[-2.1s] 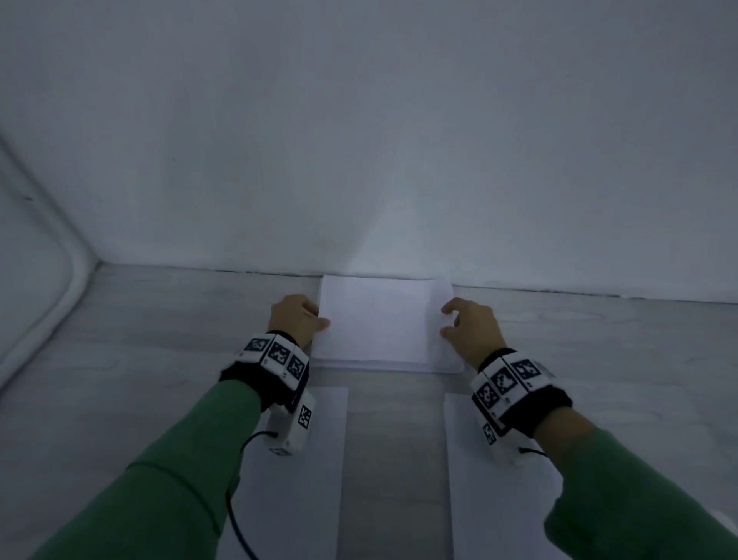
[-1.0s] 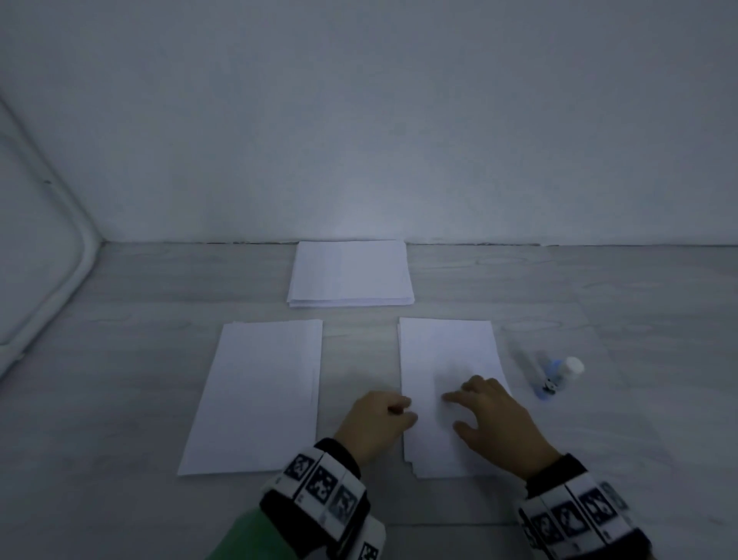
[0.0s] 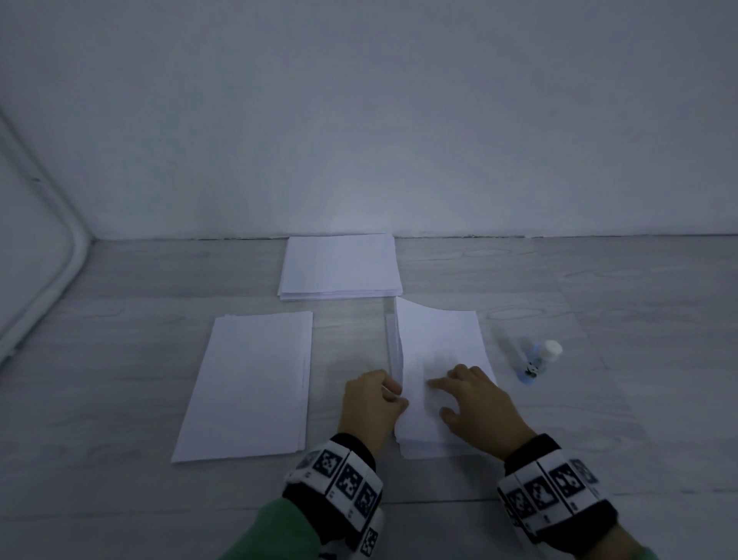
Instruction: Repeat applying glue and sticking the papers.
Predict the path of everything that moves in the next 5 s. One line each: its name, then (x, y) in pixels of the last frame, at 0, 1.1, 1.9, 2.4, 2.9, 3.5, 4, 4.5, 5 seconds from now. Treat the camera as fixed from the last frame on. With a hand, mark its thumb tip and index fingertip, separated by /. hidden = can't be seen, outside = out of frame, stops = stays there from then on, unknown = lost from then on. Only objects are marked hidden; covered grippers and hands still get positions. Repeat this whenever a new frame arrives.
glue stick: (541, 360) (537, 363) (348, 339) (355, 381) (387, 399) (464, 387) (498, 359) (351, 338) (411, 320)
white paper sheet: (445, 373) (417, 382) stops
left hand: (405, 396)/(398, 390) (363, 354)/(355, 362) (368, 431)/(335, 346) (370, 448)/(341, 357) (366, 455)/(339, 350) stops
right hand: (437, 401)/(423, 370) (520, 372)/(539, 370) (336, 346)/(354, 344) (343, 389)/(357, 387) (373, 411)/(384, 410) (455, 398)/(461, 396) (487, 368)/(503, 369) (341, 346)/(359, 344) (401, 326)/(415, 327)

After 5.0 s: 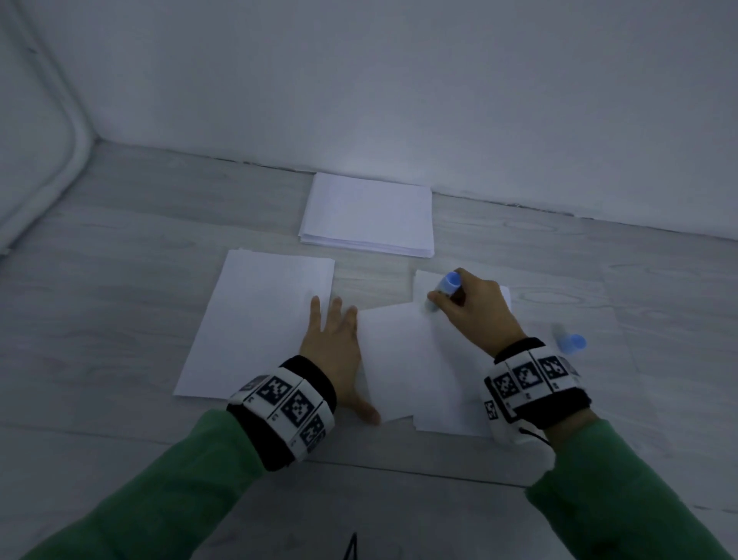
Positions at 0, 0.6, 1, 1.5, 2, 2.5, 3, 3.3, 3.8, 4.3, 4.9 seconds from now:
glue stick: (445, 288) (532, 276) (512, 293) (526, 323) (591, 356) (598, 359) (616, 367) stops
white paper sheet: (259, 323) (259, 323) (259, 323) (259, 323) (259, 323) (259, 323) (259, 323) (259, 323) (259, 323) (267, 324) (274, 296)
left hand: (381, 418)/(362, 307) (387, 408)/(356, 315) (474, 372)/(472, 319) (477, 372)/(474, 328) (480, 367)/(475, 327) (478, 366)/(475, 330) (469, 349)/(473, 312) (352, 363)/(359, 332) (300, 401)/(315, 355) (299, 382)/(280, 372) (251, 302)/(258, 301)
right hand: (432, 292)/(447, 296) (515, 280)/(528, 284) (493, 298)/(501, 298) (504, 331)/(516, 329) (560, 360)/(562, 360) (571, 361)/(595, 355) (617, 348)/(659, 350) (433, 359)/(409, 337) (413, 359)/(391, 331) stops

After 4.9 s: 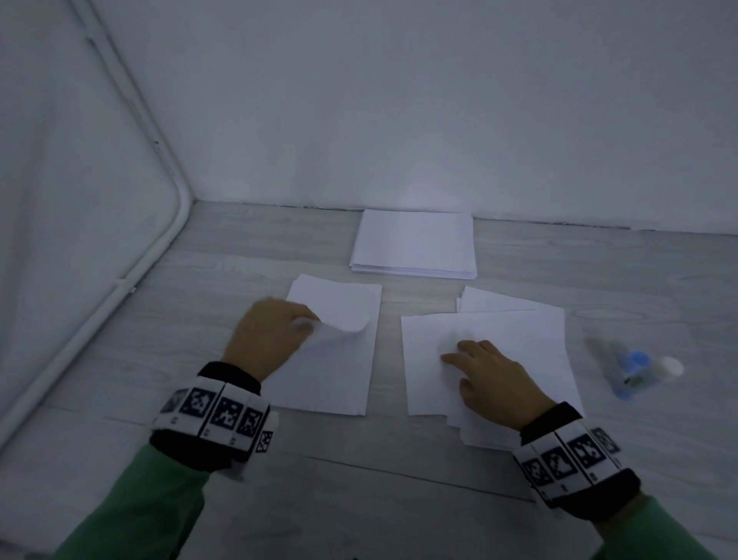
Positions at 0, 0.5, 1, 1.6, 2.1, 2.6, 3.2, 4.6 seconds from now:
white paper sheet: (329, 318) (380, 271) (445, 268) (483, 325) (474, 352) (484, 360) stops
left hand: (309, 322)/(315, 321) (374, 246)/(381, 235) (421, 271)/(431, 251) (413, 318)/(395, 297) (408, 334)/(401, 340) (411, 343)/(402, 345) (412, 345)/(403, 345) (457, 360)/(446, 308)
right hand: (458, 371)/(437, 344) (507, 293)/(452, 340) (481, 300)/(442, 327) (552, 325)/(548, 324) (555, 350)/(558, 356) (558, 355)/(563, 363) (558, 356)/(561, 362) (492, 380)/(493, 313)

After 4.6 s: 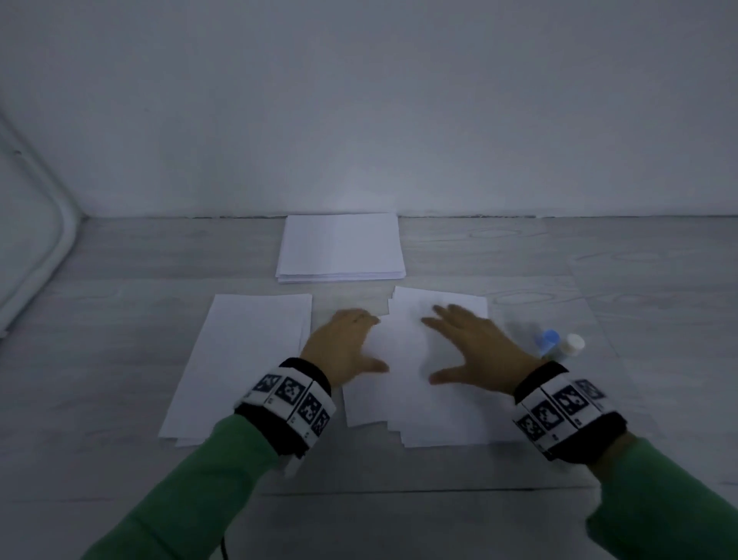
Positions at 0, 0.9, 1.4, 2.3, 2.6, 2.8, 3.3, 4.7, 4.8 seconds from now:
white paper sheet: (417, 363) (417, 363) (415, 363) (372, 248) (341, 228) (341, 243) stops
white paper sheet: (455, 431) (455, 431) (455, 431) (455, 431) (455, 431) (455, 431) (455, 431) (450, 362) (452, 362)
left hand: (392, 363)/(377, 311) (395, 368)/(371, 316) (372, 324)/(354, 323) (309, 249)/(314, 243) (288, 225)/(285, 230) (293, 243)/(284, 243) (301, 248)/(290, 230) (403, 371)/(401, 370) (403, 372)/(402, 378)
right hand: (426, 377)/(422, 311) (424, 395)/(441, 311) (423, 394)/(441, 312) (438, 245)/(445, 273) (398, 228)/(400, 235) (392, 237)/(396, 231) (386, 245)/(390, 232) (438, 403)/(434, 359) (438, 402)/(433, 358)

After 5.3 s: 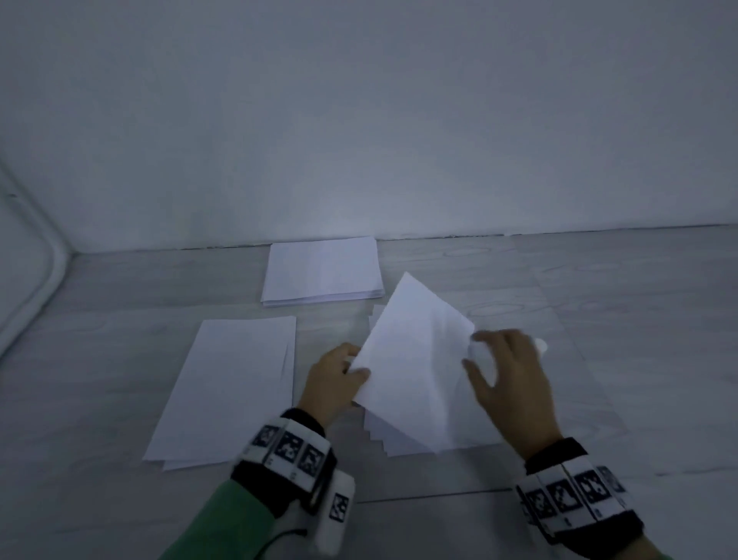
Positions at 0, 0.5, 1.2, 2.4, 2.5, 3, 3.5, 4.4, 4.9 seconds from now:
glue stick: (541, 348) (528, 356) (349, 323) (416, 304) (423, 302) (353, 331) (339, 366) (387, 409) (444, 378)
white paper sheet: (424, 364) (405, 378) (395, 373) stops
left hand: (366, 366)/(367, 356) (352, 351)/(348, 321) (338, 414)/(344, 372) (341, 417)/(343, 375) (341, 417)/(343, 375) (333, 393)/(325, 357) (327, 389)/(319, 361) (371, 429)/(328, 365) (370, 429)/(328, 363)
right hand: (467, 365)/(476, 338) (509, 366)/(524, 362) (343, 333)/(357, 329) (412, 314)/(422, 312) (419, 311)/(430, 309) (347, 345)/(359, 338) (333, 376)/(346, 371) (378, 424)/(383, 418) (436, 392)/(443, 389)

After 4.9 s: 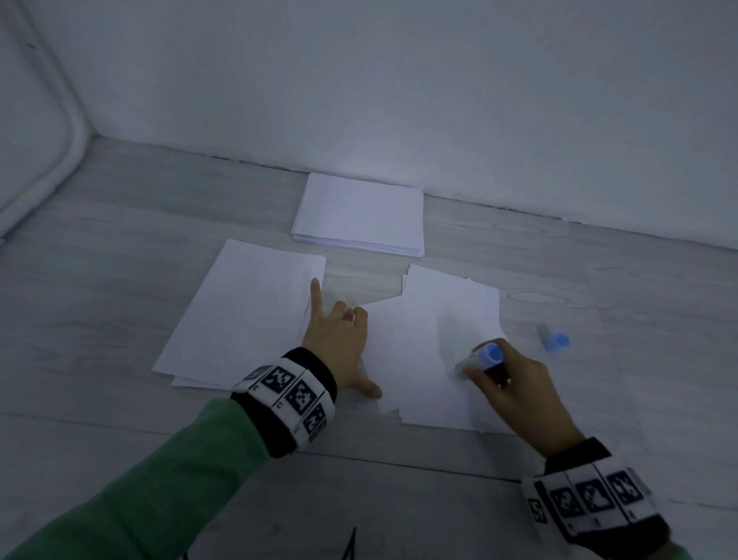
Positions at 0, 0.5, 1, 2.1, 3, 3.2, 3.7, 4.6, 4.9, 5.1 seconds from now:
glue stick: (481, 359) (539, 343) (532, 279) (514, 336) (573, 354) (573, 353) (581, 355) stops
white paper sheet: (248, 312) (248, 312) (248, 312) (248, 312) (248, 312) (248, 312) (248, 312) (267, 271) (365, 271) (416, 297)
left hand: (388, 391)/(354, 314) (391, 393)/(357, 308) (436, 323)/(435, 283) (456, 350)/(450, 324) (459, 344)/(461, 306) (449, 335)/(450, 292) (287, 367)/(298, 327) (237, 285)/(251, 275) (320, 237)/(346, 224) (354, 283)/(388, 263)
right hand: (467, 370)/(475, 369) (525, 349)/(539, 348) (513, 288)/(524, 281) (498, 345)/(503, 346) (553, 361)/(578, 353) (549, 365)/(583, 347) (421, 357)/(406, 338) (394, 345)/(385, 324) (473, 256)/(397, 304) (472, 291)/(450, 277)

